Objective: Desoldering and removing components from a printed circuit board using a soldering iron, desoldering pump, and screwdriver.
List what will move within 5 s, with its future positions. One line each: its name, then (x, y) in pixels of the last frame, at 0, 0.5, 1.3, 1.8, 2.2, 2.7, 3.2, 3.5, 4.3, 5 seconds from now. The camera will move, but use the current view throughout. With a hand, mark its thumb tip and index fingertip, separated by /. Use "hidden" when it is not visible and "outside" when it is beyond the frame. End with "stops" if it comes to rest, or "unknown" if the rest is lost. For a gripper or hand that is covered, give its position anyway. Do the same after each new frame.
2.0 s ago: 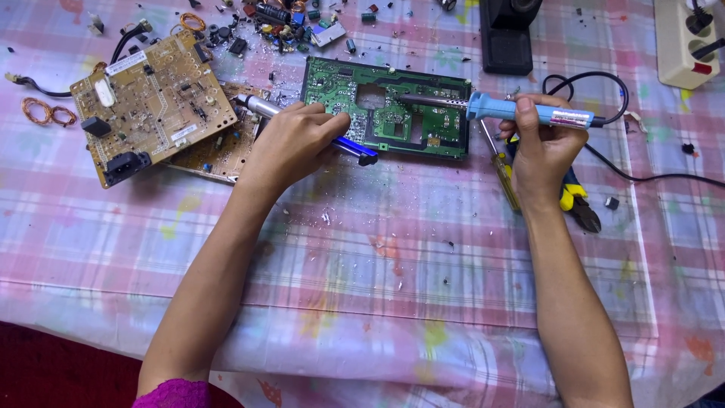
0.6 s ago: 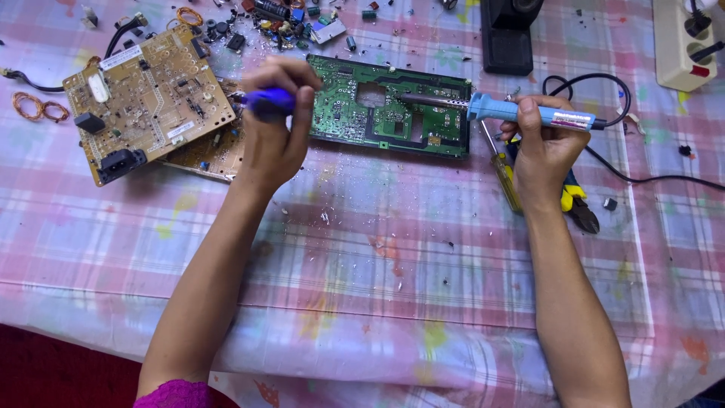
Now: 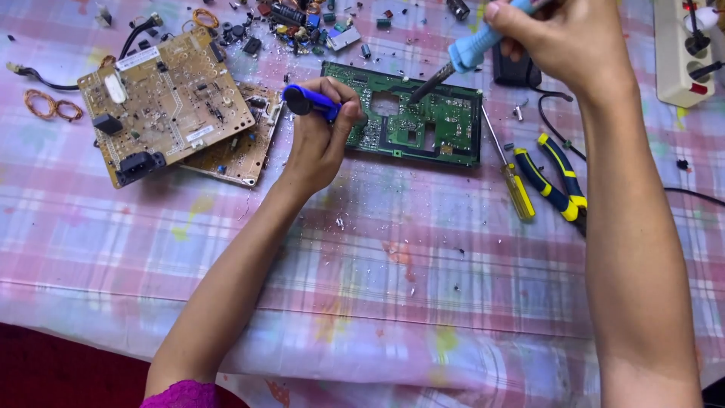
light blue soldering iron: (481, 42) (478, 41) (470, 38) (450, 33) (465, 42) (464, 44) (521, 62) (554, 88) (623, 51) (568, 59)
blue and silver desoldering pump: (323, 104) (346, 124) (327, 116) (320, 116) (320, 117) (318, 125) (330, 123) (344, 131) (330, 135) (325, 134)
left hand: (351, 101)/(340, 102) (366, 127)/(352, 110) (348, 118)/(339, 113) (346, 116)/(336, 112) (343, 116)/(334, 117) (341, 124)/(334, 123) (353, 128)/(341, 114) (363, 135)/(351, 119) (341, 148)/(350, 134) (324, 139)/(347, 127)
right hand: (489, 5)/(502, 14) (480, 12)/(495, 12) (471, 5)/(487, 13) outside/(465, 29) (463, 16)/(468, 16) (465, 11)/(479, 19) (530, 40)/(535, 42) (583, 72)/(585, 80) (647, 42)/(643, 44) (506, 176)/(517, 156)

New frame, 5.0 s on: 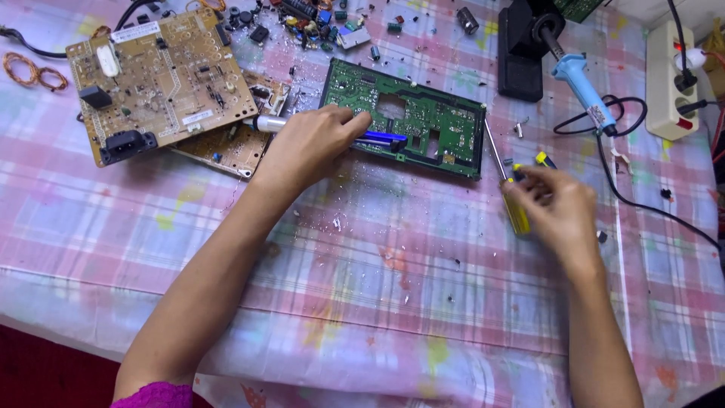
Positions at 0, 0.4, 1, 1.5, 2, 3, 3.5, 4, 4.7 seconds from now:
yellow-handled screwdriver: (505, 181) (518, 170) (487, 178) (486, 174) (485, 173) (472, 174) (477, 174) (490, 161) (493, 157)
left hand: (326, 136)/(352, 126) (339, 144)/(363, 121) (338, 146)/(363, 121) (339, 149)/(361, 121) (338, 147)/(362, 120) (343, 152)/(360, 126) (345, 152)/(360, 128) (340, 145)/(365, 126) (340, 143)/(364, 128)
right hand: (506, 190)/(517, 171) (519, 195)/(523, 168) (487, 188)/(479, 167) (489, 190)/(481, 173) (490, 188)/(478, 172) (474, 189)/(471, 162) (476, 187)/(475, 163) (490, 177)/(482, 155) (493, 174)/(485, 147)

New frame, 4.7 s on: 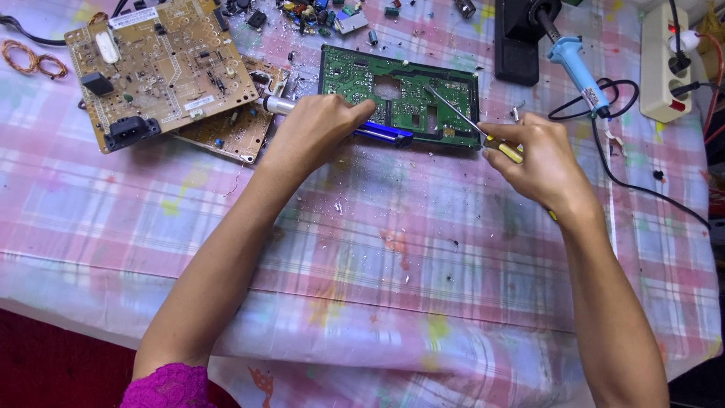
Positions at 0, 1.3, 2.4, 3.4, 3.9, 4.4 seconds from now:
yellow-handled screwdriver: (491, 141) (523, 106) (522, 92) (527, 94) (527, 97) (510, 121)
left hand: (340, 128)/(364, 114) (325, 118)/(338, 129) (331, 120)/(340, 127) (330, 118)/(342, 125) (327, 119)/(342, 124) (335, 124)/(340, 128)
right hand: (490, 157)/(482, 130) (536, 119)/(518, 103) (531, 96)/(519, 94) (529, 110)/(511, 91) (527, 111)/(508, 94) (519, 140)/(499, 118)

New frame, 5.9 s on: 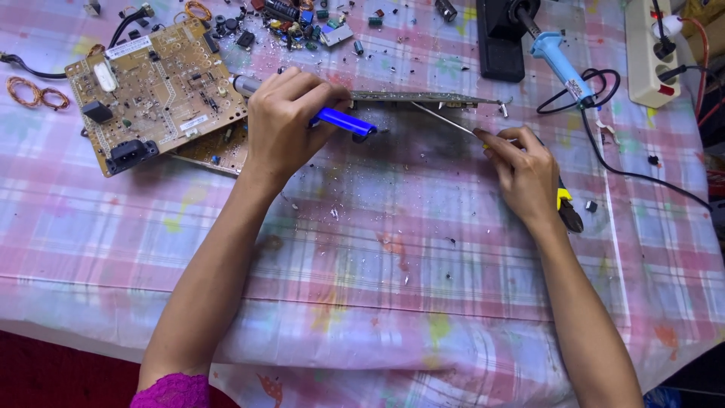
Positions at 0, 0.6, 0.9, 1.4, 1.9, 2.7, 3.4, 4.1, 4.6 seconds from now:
blue and silver desoldering pump: (301, 107) (307, 108) (310, 110) (316, 136) (318, 137) (309, 134) (347, 176) (356, 175) (358, 178)
green circuit board: (397, 100) (406, 95) (406, 93) (385, 110) (383, 109) (401, 133) (421, 152) (420, 153) (433, 151)
yellow-handled screwdriver: (480, 138) (488, 132) (492, 142) (539, 163) (472, 130) (481, 149) (476, 151) (484, 156) (491, 132)
left hand: (353, 98)/(342, 95) (358, 101)/(349, 98) (360, 107)/(349, 101) (327, 150)/(334, 148) (325, 143)/(335, 148) (327, 122)/(332, 100) (369, 197)/(371, 184) (376, 208)/(370, 181) (378, 205)/(379, 178)
right hand: (492, 149)/(478, 132) (496, 132)/(478, 120) (496, 153)/(486, 135) (561, 181)/(554, 167) (475, 141)/(467, 123) (486, 163)/(479, 143) (483, 171)/(470, 143) (492, 171)/(479, 149) (501, 142)/(482, 132)

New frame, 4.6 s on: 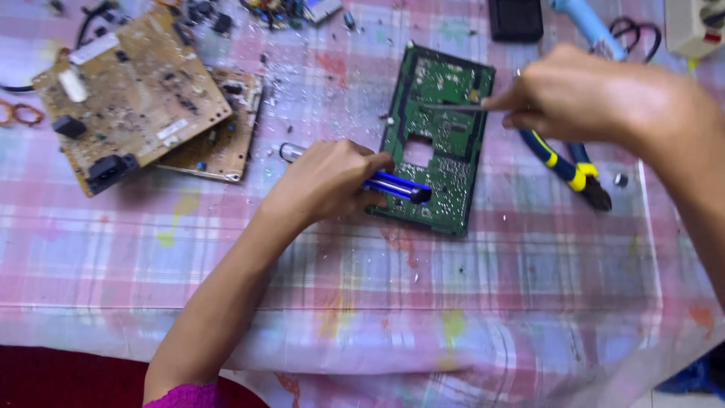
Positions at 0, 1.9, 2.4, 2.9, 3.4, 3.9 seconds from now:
blue and silver desoldering pump: (353, 172) (319, 129) stops
yellow-handled screwdriver: (498, 108) (493, 106) (495, 107) (490, 102) (490, 104) (482, 117)
right hand: (511, 120)/(488, 108) (532, 118)/(478, 109) (531, 121)/(478, 109) (527, 109)/(480, 116) (523, 96)/(521, 114) (507, 138)/(479, 129)

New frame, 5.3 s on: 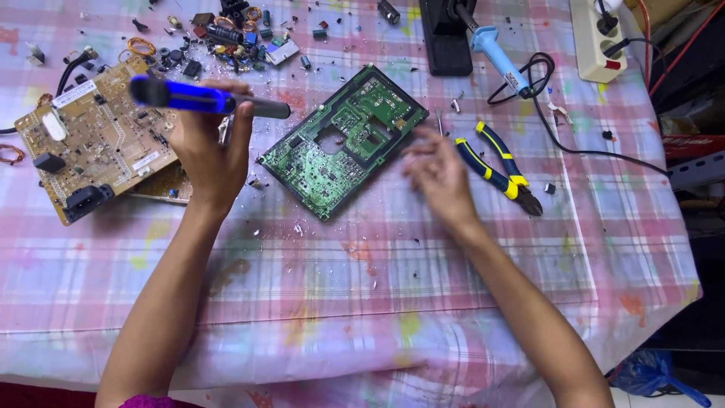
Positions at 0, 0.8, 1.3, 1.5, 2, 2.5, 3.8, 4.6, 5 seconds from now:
light blue soldering iron: (494, 51) (510, 55) (462, 88) (475, 94) (458, 100) (451, 101) (385, 55) (381, 60) (415, 62)
blue and silver desoldering pump: (215, 100) (283, 131) (249, 106) (243, 99) (254, 113) (256, 116) (223, 108) (232, 124) (278, 155)
left hand: (249, 102)/(230, 87) (314, 157)/(304, 132) (275, 130)/(257, 107) (274, 123)/(258, 100) (282, 118)/(269, 104) (285, 120)/(271, 106) (257, 109)/(236, 95) (268, 122)/(251, 110) (307, 173)/(294, 158)
right hand: (409, 162)/(417, 129) (525, 68)/(532, 58) (489, 76)/(484, 79) (504, 77)/(501, 84) (504, 79)/(491, 90) (495, 80)/(482, 91) (384, 24)/(393, 24) (381, 29)/(387, 27) (430, 7)/(437, 26)

